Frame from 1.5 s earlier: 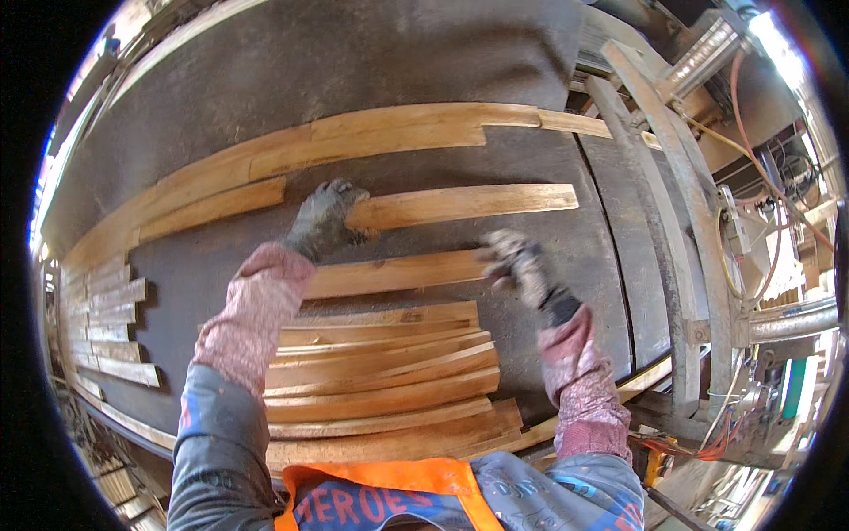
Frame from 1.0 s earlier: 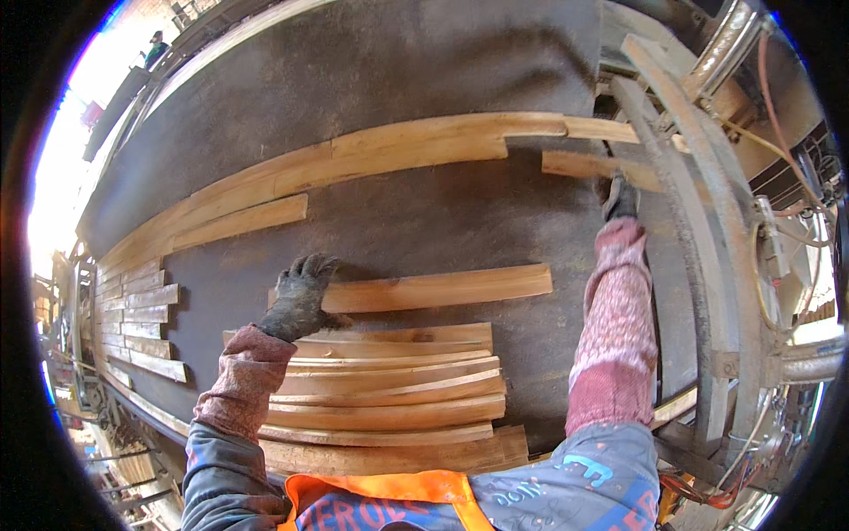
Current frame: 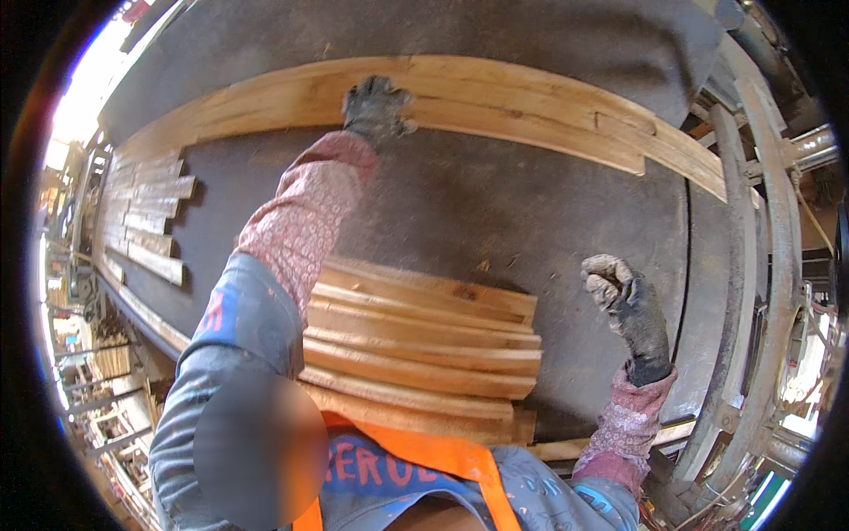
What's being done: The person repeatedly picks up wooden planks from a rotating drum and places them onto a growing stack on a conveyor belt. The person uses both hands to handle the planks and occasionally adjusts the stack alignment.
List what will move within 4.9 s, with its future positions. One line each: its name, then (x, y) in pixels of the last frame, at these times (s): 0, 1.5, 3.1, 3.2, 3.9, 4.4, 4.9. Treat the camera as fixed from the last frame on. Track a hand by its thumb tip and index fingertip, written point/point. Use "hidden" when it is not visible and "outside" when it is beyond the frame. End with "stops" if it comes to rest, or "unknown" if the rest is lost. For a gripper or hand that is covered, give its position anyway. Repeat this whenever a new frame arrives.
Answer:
knotted wooden plank: (418, 285) (360, 212) (517, 218) (534, 193) (260, 153) (203, 147) (246, 147)
reddish wooden plank: (418, 315) (418, 315) (394, 206) (399, 208) (355, 221) stops
left hand: (407, 126)/(405, 96) (426, 357)/(439, 318) (338, 218)/(349, 173) (346, 224)/(357, 176) (299, 250)/(298, 207) (233, 166)/(212, 130) (243, 160)/(241, 130)
right hand: (595, 279)/(592, 269) (470, 251)/(463, 204) (559, 278)/(582, 221) (592, 285)/(618, 235) (344, 179)/(348, 133) (277, 148)/(264, 113) (312, 178)/(313, 141)

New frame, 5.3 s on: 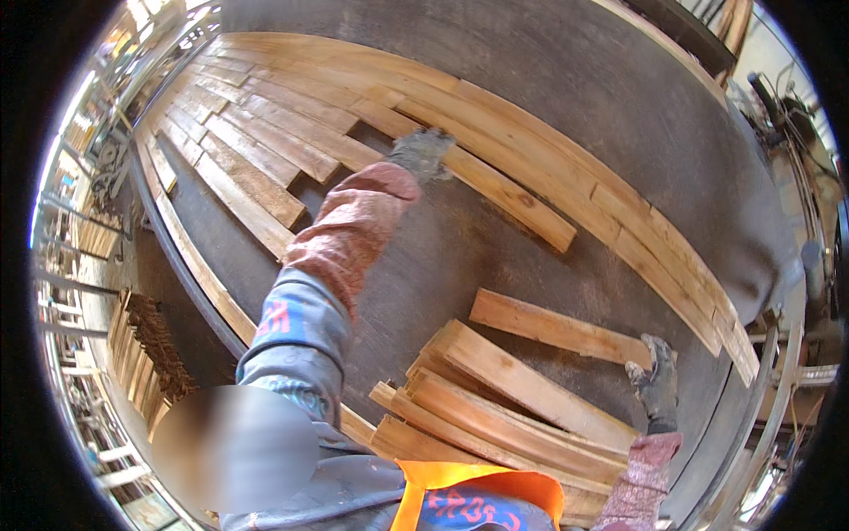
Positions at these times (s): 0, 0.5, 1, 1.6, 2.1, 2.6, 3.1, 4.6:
reddish wooden plank: (564, 329) (579, 334) (659, 351) (692, 416) (691, 394) (725, 375) (657, 349) (708, 400)
pale wooden plank: (537, 385) (537, 385) (537, 385) (537, 385) (537, 385) (537, 385) (537, 385) (600, 376)
left hand: (444, 174)/(452, 138) (515, 279)/(530, 232) (611, 369)/(618, 341) (657, 430)/(665, 399) (571, 499)/(612, 463) (568, 481)/(609, 456) (566, 477)/(611, 451) (634, 417)/(659, 405)
right hand: (632, 366)/(647, 338) (644, 398)/(668, 375) (668, 447)/(673, 429) (682, 424)/(671, 423) (680, 397)/(671, 396) (715, 387)/(704, 380) (672, 393)/(673, 369) (697, 401)/(713, 376)

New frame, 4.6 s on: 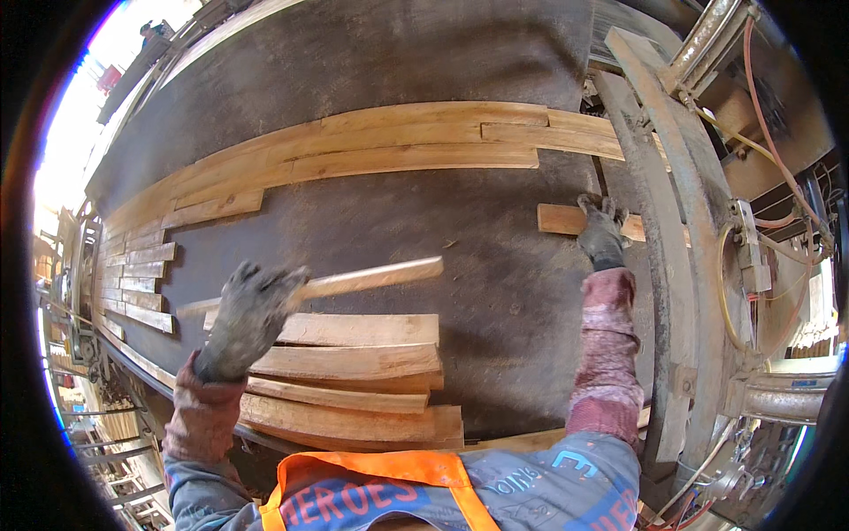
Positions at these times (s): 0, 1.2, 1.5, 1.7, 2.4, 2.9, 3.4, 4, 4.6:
reddish wooden plank: (604, 223) (598, 164) stops
pale wooden plank: (318, 285) (366, 187) (367, 179) stops
light wooden plank: (332, 329) (323, 332) (323, 331) (323, 332) (286, 332) (556, 263) (573, 196) (565, 182) (565, 182)
golden wooden plank: hidden (330, 368) (330, 368) (330, 368) (330, 368) (305, 326) (320, 324) (279, 245) (219, 223)
light wooden plank: hidden hidden hidden hidden hidden (329, 374) (329, 374) (304, 335) (407, 270)
left hand: (292, 306)/(310, 279) (287, 348)/(293, 312) (289, 347)/(296, 315) (291, 349)/(293, 314) (304, 402)/(284, 369) (303, 355)/(289, 308) (328, 346)/(337, 304) (281, 260)/(291, 229) (221, 237)/(221, 217)
right hand: (594, 234)/(591, 194) (424, 204)/(423, 179) (529, 174)/(558, 155) (544, 168)/(565, 149) (346, 385)/(331, 331) (597, 284)/(595, 249) (570, 205)/(576, 172) (376, 342)/(380, 316) (497, 299)/(503, 261)

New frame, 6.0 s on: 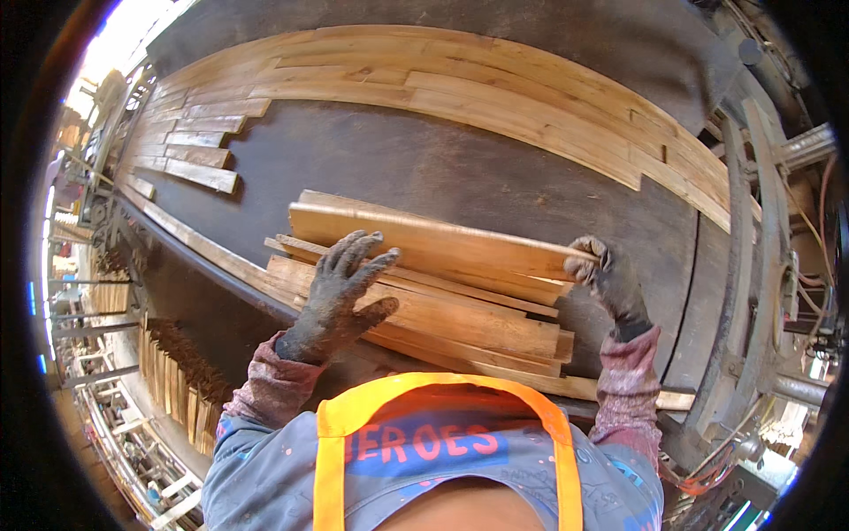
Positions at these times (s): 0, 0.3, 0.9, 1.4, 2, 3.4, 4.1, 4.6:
light wooden plank: (444, 236) (482, 152) (649, 230) (684, 220) (691, 217) stops
golden wooden plank: hidden hidden (456, 237) (435, 240) (414, 214) (351, 112) stops
knotted wooden plank: hidden hidden hidden (437, 254) (426, 227) (427, 224) (570, 180) (564, 171)
pale wooden plank: hidden hidden hidden (448, 272) (462, 246) (626, 236) (635, 346) (698, 257)
left hand: (391, 304)/(394, 252) (454, 269)/(453, 232) (476, 249)/(485, 201) (402, 264)/(425, 221) (418, 239)/(435, 198) (377, 222)/(399, 184) (504, 173)/(518, 145) (488, 159)/(497, 127)
right hand: (578, 259)/(571, 253) (587, 257)/(573, 246) (646, 235)/(639, 233) (682, 220)/(677, 229) (515, 236)/(520, 208) (639, 255)/(613, 244) (664, 343)/(655, 330) (719, 279)/(709, 275)

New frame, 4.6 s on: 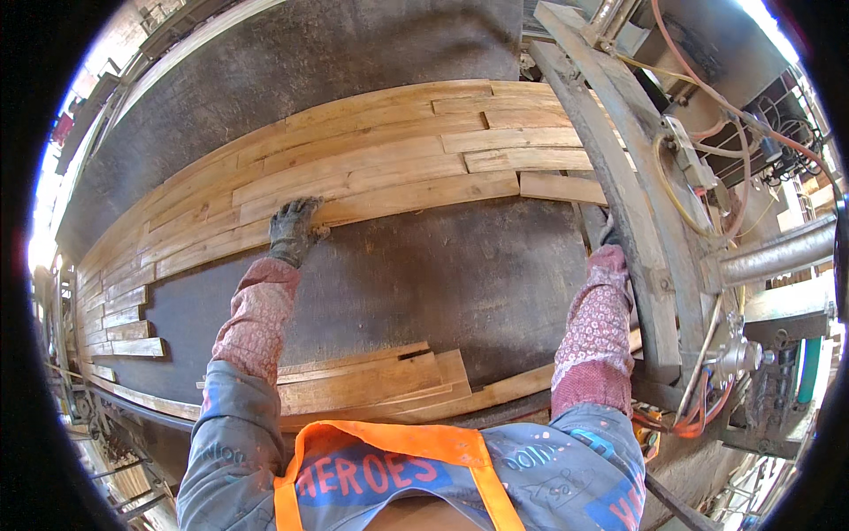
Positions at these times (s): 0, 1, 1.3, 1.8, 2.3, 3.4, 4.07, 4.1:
pale wooden plank: (584, 190) (563, 183) stops
orange-brown wooden plank: (338, 362) (302, 381) (236, 345) (215, 279) (209, 270) stops
light wooden plank: hidden hidden (325, 358) (357, 296) (392, 273) (375, 222) stops
golden wooden plank: hidden hidden hidden (279, 361) (279, 361) (277, 360) (309, 325) (320, 318)
left hand: (323, 231)/(316, 199) (314, 409)/(317, 370) (228, 366)/(225, 327) (202, 295)/(206, 267) (203, 294)/(196, 270) (270, 364)/(266, 338) (309, 332)/(308, 299) (321, 330)/(321, 293)
right hand: (618, 196)/(607, 198) (367, 358)/(358, 330) (383, 339)/(384, 333) (436, 297)/(434, 274) (435, 288)/(424, 247) (380, 346)/(382, 322) (393, 352)/(380, 311) (394, 346)/(379, 304)

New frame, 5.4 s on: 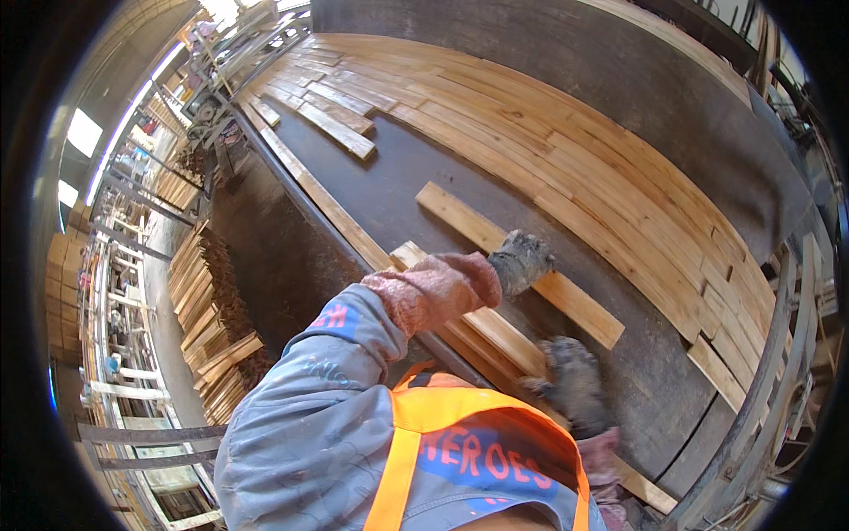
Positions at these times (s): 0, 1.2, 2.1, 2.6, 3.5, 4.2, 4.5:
light wooden plank: (524, 263) (502, 232) (419, 136) (428, 141) (435, 147) stops
pale knotted wooden plank: (478, 316) (489, 255) (452, 210) (452, 210) (499, 260) (586, 254) (589, 260)
tan wooden plank: (464, 339) (387, 231) (376, 230) (395, 240) stops
tan wooden plank: hidden (488, 358) (488, 358) (488, 358) (509, 382) (621, 362) (633, 357)
left hand: (528, 278)/(547, 265) (352, 218)/(383, 194) (400, 261)/(422, 236) (405, 149)/(409, 113) (459, 237)/(486, 215) (522, 219)/(543, 201) (555, 287)/(578, 263)
right hand: (542, 377)/(554, 350) (525, 286)/(543, 261) (431, 157)/(438, 139) (434, 160)/(439, 142) (553, 362)/(586, 339) (625, 457)/(657, 438) (638, 404)/(634, 390)

